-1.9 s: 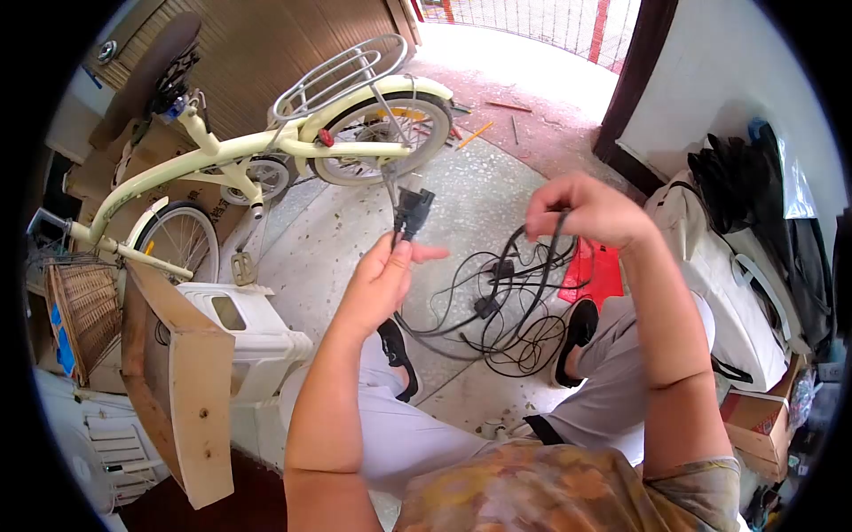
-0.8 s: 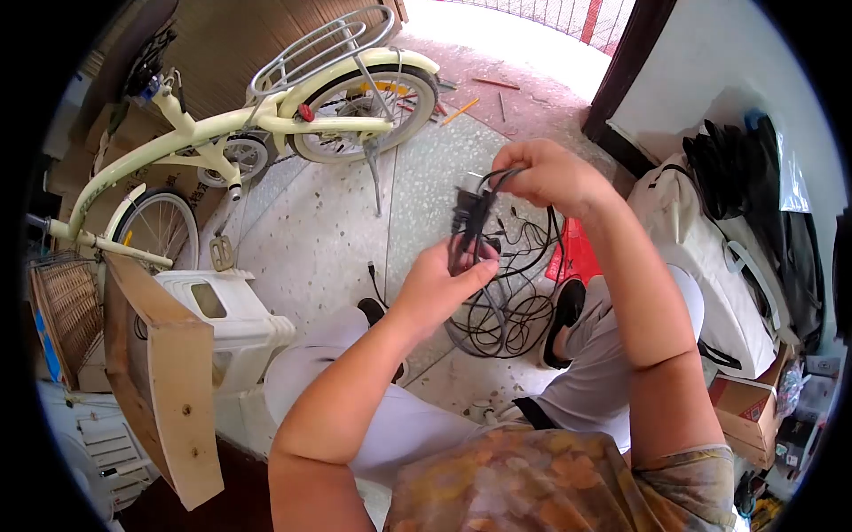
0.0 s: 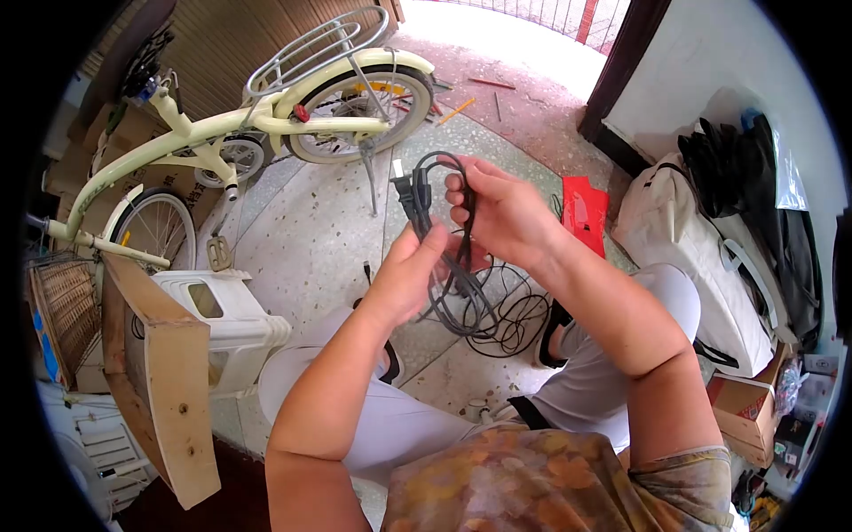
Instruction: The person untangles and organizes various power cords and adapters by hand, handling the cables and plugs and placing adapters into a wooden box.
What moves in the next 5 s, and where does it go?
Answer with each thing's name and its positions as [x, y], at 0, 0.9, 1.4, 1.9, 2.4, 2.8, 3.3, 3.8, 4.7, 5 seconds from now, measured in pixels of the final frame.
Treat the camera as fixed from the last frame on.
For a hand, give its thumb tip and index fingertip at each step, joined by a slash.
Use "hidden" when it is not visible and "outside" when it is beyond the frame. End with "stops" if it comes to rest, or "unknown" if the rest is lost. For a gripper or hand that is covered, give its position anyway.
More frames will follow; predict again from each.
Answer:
thick black power cord: [442, 246] [302, 228] [277, 224] [323, 246] [340, 225] [277, 226] [277, 237] [217, 247] [140, 366] [150, 349]
left hand: [443, 225]/[460, 218] [261, 190]/[270, 185] [227, 199]/[245, 208] [328, 213]/[355, 202] [310, 202]/[350, 193] [290, 210]/[293, 199] [265, 211]/[278, 200] [230, 303]/[267, 238] [139, 357]/[140, 362] [158, 352]/[162, 363]
right hand: [469, 167]/[446, 165] [420, 329]/[399, 319] [475, 254]/[483, 264] [335, 210]/[373, 227] [346, 128]/[355, 152] [290, 314]/[297, 200] [320, 295]/[330, 292] [298, 324]/[307, 327] [506, 181]/[493, 181] [511, 172]/[498, 173]

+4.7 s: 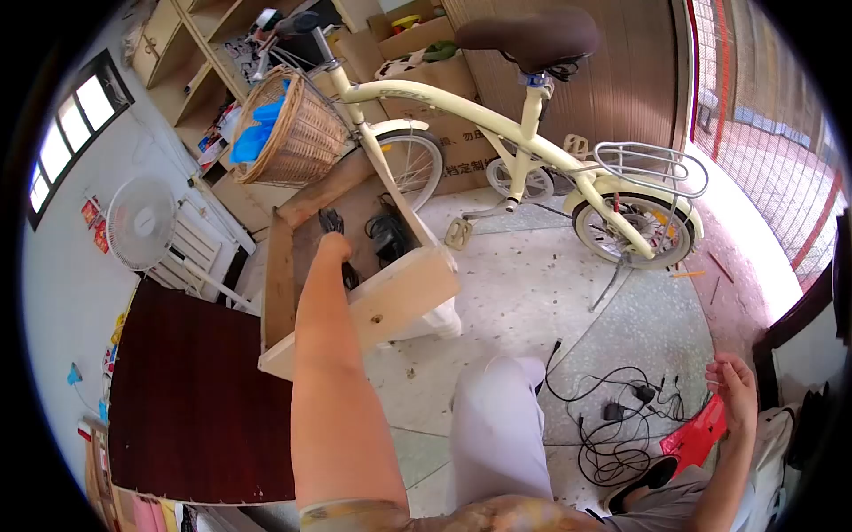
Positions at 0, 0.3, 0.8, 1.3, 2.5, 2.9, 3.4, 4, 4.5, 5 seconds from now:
thick black power cord: [338, 246] [368, 247] hidden hidden hidden hidden hidden hidden hidden hidden
large black power adapter with cable: [644, 394] [644, 394] [644, 394] [644, 394] [666, 375] [698, 352] [692, 356] [684, 326] [567, 232] [550, 237]
left hand: [346, 241]/[340, 243] [376, 257]/[365, 265] [320, 200]/[315, 193] [658, 324]/[665, 310] [649, 326]/[654, 318] [676, 355]/[674, 343] [677, 379]/[682, 358] [684, 348]/[683, 337] [545, 222]/[571, 224] [492, 217]/[516, 216]
right hand: [726, 362]/[719, 357] [729, 358]/[721, 354] [743, 363]/[736, 358] [672, 393]/[674, 384] [663, 385]/[670, 370] [701, 364]/[702, 342] [695, 374]/[709, 326] [680, 376]/[681, 343] [652, 422]/[647, 422] [717, 385]/[720, 383]

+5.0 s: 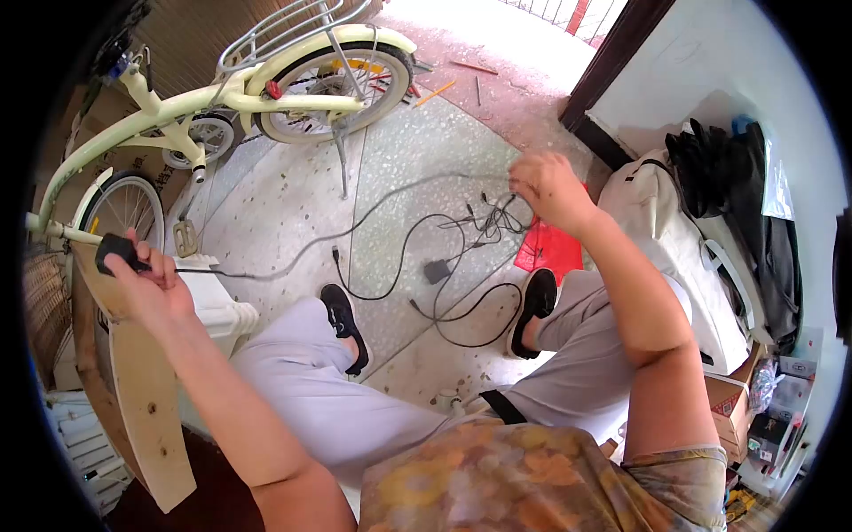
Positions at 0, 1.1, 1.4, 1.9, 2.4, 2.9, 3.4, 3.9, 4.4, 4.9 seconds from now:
large black power adapter with cable: [117, 254] [303, 153] [133, 222] [118, 232] [154, 195] [233, 166] [305, 162] [181, 187] [145, 204] [181, 189]
small black adapter with thin cable: [437, 271] [437, 271] [437, 271] [451, 265] [476, 256] [486, 249] [493, 248] stops
left hand: [107, 263]/[133, 228] [263, 166]/[342, 168] [112, 231]/[150, 192] [113, 242]/[142, 207] [137, 208]/[184, 174] [209, 179]/[269, 166] [257, 171]/[340, 184] [142, 213]/[213, 194] [123, 229]/[173, 197] [152, 211]/[216, 188]
right hand: [517, 191]/[522, 186] [437, 217]/[439, 206] [460, 237]/[467, 234] [494, 159]/[499, 174] [483, 144]/[487, 169] [474, 115]/[456, 143] [402, 247]/[409, 267] [439, 214]/[422, 202] [510, 152]/[490, 139] [518, 151]/[509, 166]

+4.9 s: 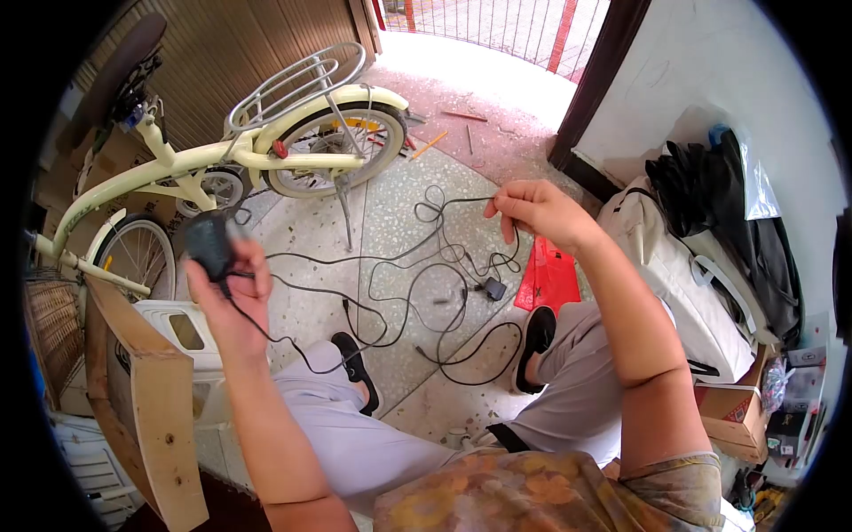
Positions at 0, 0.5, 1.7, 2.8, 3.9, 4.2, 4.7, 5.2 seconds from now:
large black power adapter with cable: [210, 245] [321, 246] [189, 249] [146, 293] [156, 272] [215, 248] [348, 264] [357, 274]
left hand: [184, 261]/[241, 246] [297, 255]/[340, 265] [170, 267]/[219, 249] [135, 304]/[156, 278] [148, 288]/[178, 265] [232, 253]/[249, 247] [391, 283]/[381, 263] [399, 292]/[389, 273]
right hand: [498, 203]/[492, 218] [510, 181]/[507, 187] [469, 247]/[473, 239] [537, 219]/[543, 217] [553, 177]/[545, 179] [519, 209]/[494, 203] [440, 273]/[415, 268] [430, 292]/[412, 291]

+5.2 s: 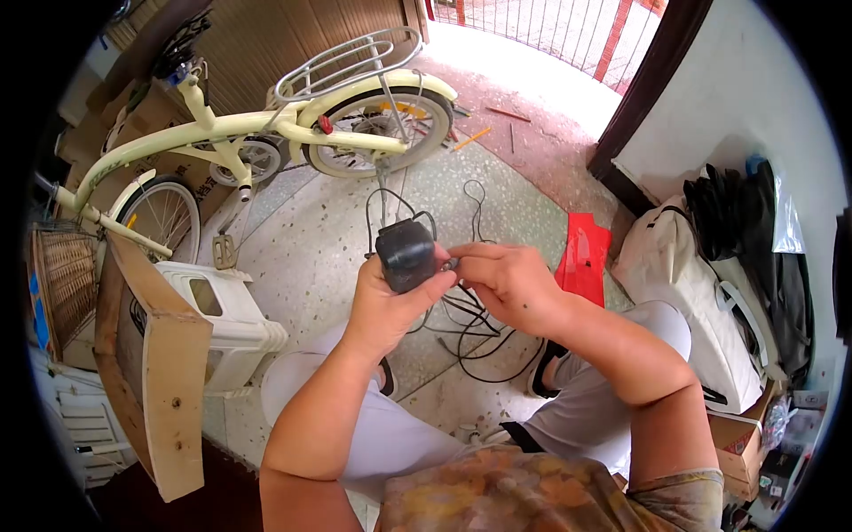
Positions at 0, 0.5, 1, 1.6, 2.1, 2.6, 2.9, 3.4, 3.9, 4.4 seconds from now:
large black power adapter with cable: [406, 255] [411, 266] [401, 264] [382, 240] [397, 241] [380, 229] [388, 230] [392, 232] [419, 241] [364, 228]
left hand: [448, 278]/[439, 257] [455, 287]/[439, 263] [448, 282]/[438, 267] [424, 259]/[421, 250] [435, 258]/[433, 256] [396, 233]/[418, 240] [405, 239]/[423, 242] [409, 240]/[429, 247] [440, 257]/[455, 254] [384, 233]/[405, 240]
right hand: [476, 282]/[459, 279] [466, 294]/[451, 287] [466, 293]/[455, 288] [456, 279]/[460, 258] [447, 272]/[446, 285] [479, 228]/[464, 245] [496, 216]/[477, 227] [527, 184]/[507, 195] [523, 182]/[498, 188] [442, 312]/[429, 274]

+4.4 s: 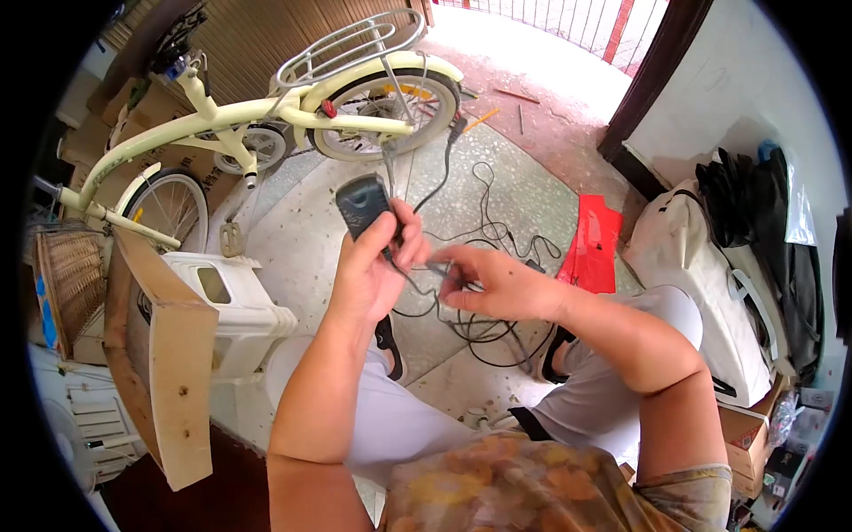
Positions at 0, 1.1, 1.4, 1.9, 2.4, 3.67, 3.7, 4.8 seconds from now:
large black power adapter with cable: [365, 209] [336, 211] [341, 207] [408, 251] [415, 234] [459, 262] [458, 261] [470, 272]
left hand: [384, 213]/[407, 221] [327, 208]/[371, 228] [331, 198]/[370, 212] [374, 252]/[430, 292] [409, 221]/[443, 251] [460, 312]/[441, 262] [458, 310]/[439, 263] [458, 319]/[459, 244]
right hand: [447, 294]/[434, 255] [426, 334]/[427, 338] [465, 295]/[454, 276] [459, 289]/[432, 241] [481, 299]/[483, 286] [463, 304]/[458, 301] [464, 305]/[457, 300] [476, 308]/[449, 254]

